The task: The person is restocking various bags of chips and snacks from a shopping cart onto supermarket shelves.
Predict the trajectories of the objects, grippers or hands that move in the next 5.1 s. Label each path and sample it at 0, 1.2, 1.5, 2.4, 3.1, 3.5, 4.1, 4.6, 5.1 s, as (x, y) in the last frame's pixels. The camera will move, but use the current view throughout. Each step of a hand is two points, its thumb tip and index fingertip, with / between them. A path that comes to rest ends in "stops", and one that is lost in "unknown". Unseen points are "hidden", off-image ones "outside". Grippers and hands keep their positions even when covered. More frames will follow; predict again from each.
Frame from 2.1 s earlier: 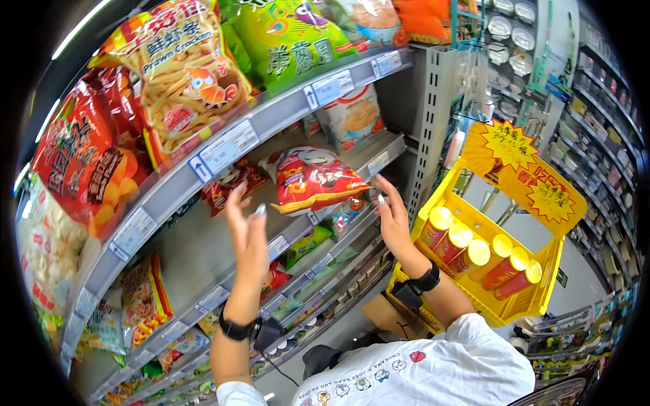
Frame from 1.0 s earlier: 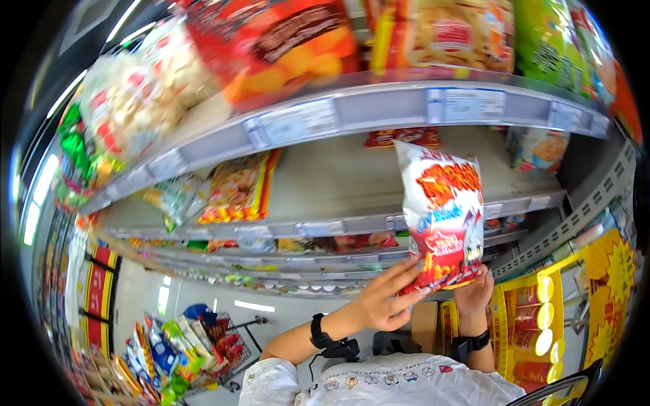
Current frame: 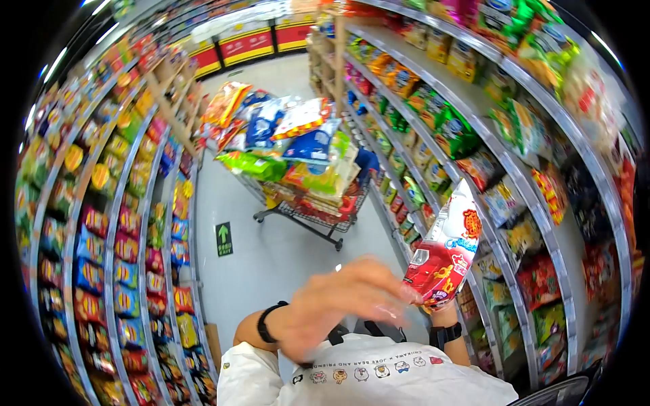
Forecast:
red and white cartoon snack bag: (447, 249) (441, 193) (439, 188) (349, 153) (260, 109) (262, 100) (255, 97) stops
left hand: (325, 356)/(392, 323) (483, 248)/(563, 204) (476, 202)/(531, 178) (295, 153)/(293, 132) (229, 131)/(223, 124) (232, 112)/(227, 106) (230, 115)/(227, 108) (226, 108)/(226, 100) (155, 79)/(158, 86)
right hand: (442, 267)/(428, 249) (444, 221)/(434, 210) (451, 214)/(442, 203) (358, 176)/(350, 163) (261, 115)/(269, 108) (259, 106)/(269, 99) (248, 97)/(265, 93) (244, 115)/(259, 102) (278, 163)/(293, 139)

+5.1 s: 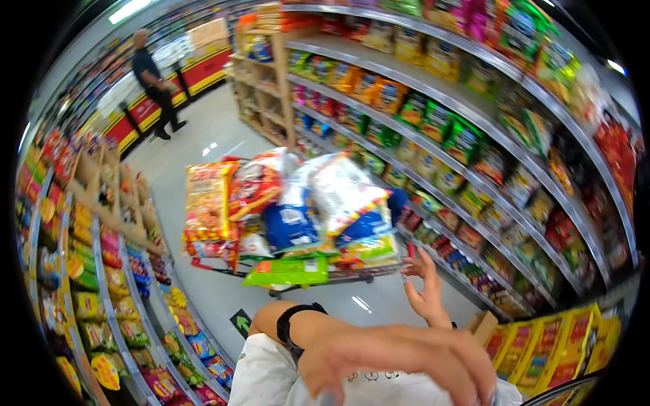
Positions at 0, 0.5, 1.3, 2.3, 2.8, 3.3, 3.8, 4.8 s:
right hand: (408, 282)/(420, 249) (512, 331)/(532, 314) (552, 258)/(562, 247) (572, 200)/(575, 191) (574, 201)/(576, 190) (573, 202)/(576, 189) (574, 207)/(580, 194) (578, 211)/(575, 206)

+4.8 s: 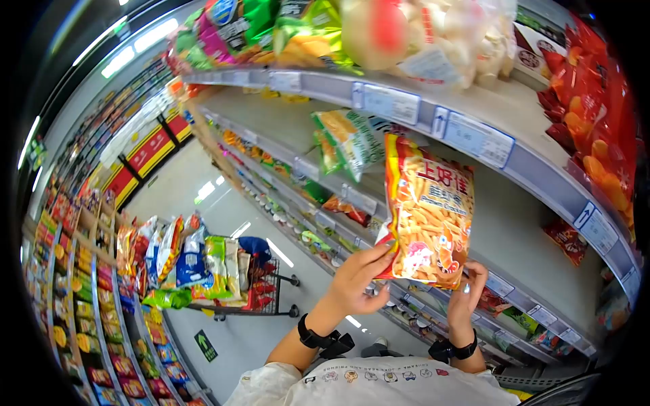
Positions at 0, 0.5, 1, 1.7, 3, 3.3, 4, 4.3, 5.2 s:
yellow and red striped prawn cracker bag: (429, 215) (242, 275) (198, 308) (247, 316) (291, 300) (304, 304) (341, 326) (356, 329) (299, 306)
left hand: (385, 285)/(393, 259) (262, 340)/(258, 329) (240, 370)/(237, 361) (246, 324)/(237, 291) (298, 325)/(279, 282) (308, 327)/(288, 284) (324, 343)/(308, 296) (338, 349)/(327, 303) (305, 334)/(284, 300)
right hand: (463, 283)/(469, 266) (331, 292)/(327, 275) (276, 301)/(262, 291) (296, 294)/(264, 288) (319, 308)/(339, 289) (328, 316)/(351, 295) (360, 335)/(384, 318) (373, 336)/(394, 319) (337, 312)/(338, 298)

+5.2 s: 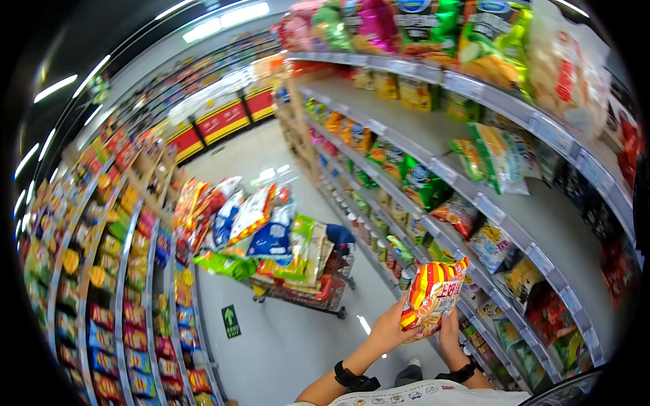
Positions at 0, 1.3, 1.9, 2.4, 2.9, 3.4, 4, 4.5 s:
yellow and red striped prawn cracker bag: (435, 296) outside outside (583, 378) hidden hidden hidden hidden
left hand: (419, 328)/(407, 291) outside outside (559, 386)/(580, 363) (584, 365)/(609, 328) unknown
right hand: (443, 313)/(445, 299) outside unknown

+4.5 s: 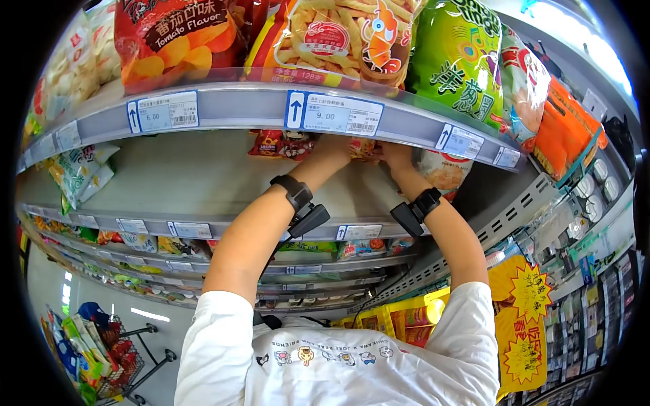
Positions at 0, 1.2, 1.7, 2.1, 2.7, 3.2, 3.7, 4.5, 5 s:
yellow and red striped prawn cracker bag: (365, 150) (317, 143) (317, 143) (317, 143) (317, 143) hidden hidden hidden hidden
white and green snack bag: (77, 173) (77, 173) (77, 173) (73, 173) (81, 175) (83, 180) (81, 185) (70, 200) (60, 218)
left hand: (348, 144)/(351, 131) (106, 257)/(102, 234) (67, 243)/(55, 228) (63, 213)/(45, 211) (81, 207)/(75, 199) (88, 213)/(84, 204) (85, 214)/(84, 207) (67, 229)/(73, 218) (67, 245)/(61, 244)
right hand: (378, 134)/(380, 132) (109, 228)/(97, 197) (86, 174)/(99, 173) (85, 165)/(95, 179) (98, 155)/(95, 171) (94, 164)/(91, 174) (89, 177)/(88, 182) (76, 211)/(77, 191) (74, 218)/(76, 189)

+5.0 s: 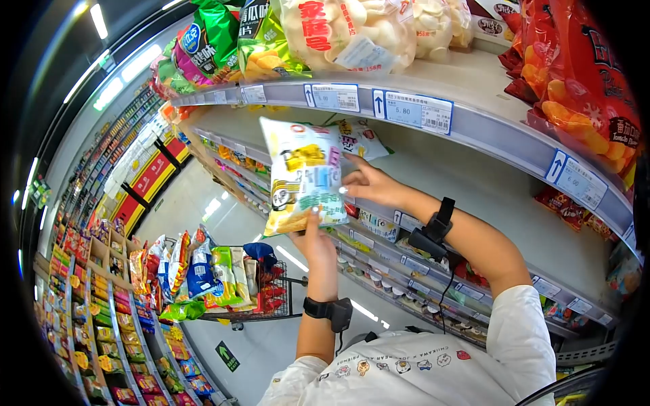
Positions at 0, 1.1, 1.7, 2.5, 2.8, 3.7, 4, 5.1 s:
white and green snack bag: (304, 178) (348, 190) (350, 195) (346, 195) (347, 196) (344, 202) stops
left hand: (311, 213)/(295, 206) (380, 231)/(339, 222) (381, 235)/(340, 228) (382, 232)/(331, 223) (379, 230)/(332, 222) (369, 233)/(337, 223) (369, 235)/(337, 226) (224, 369)/(220, 331)
right hand: (344, 191)/(345, 157) (353, 166)/(340, 154) (353, 172)/(341, 157) (352, 173)/(342, 159) (354, 180)/(343, 154) (352, 182)/(340, 155) (351, 181)/(338, 158) (347, 178)/(337, 161)

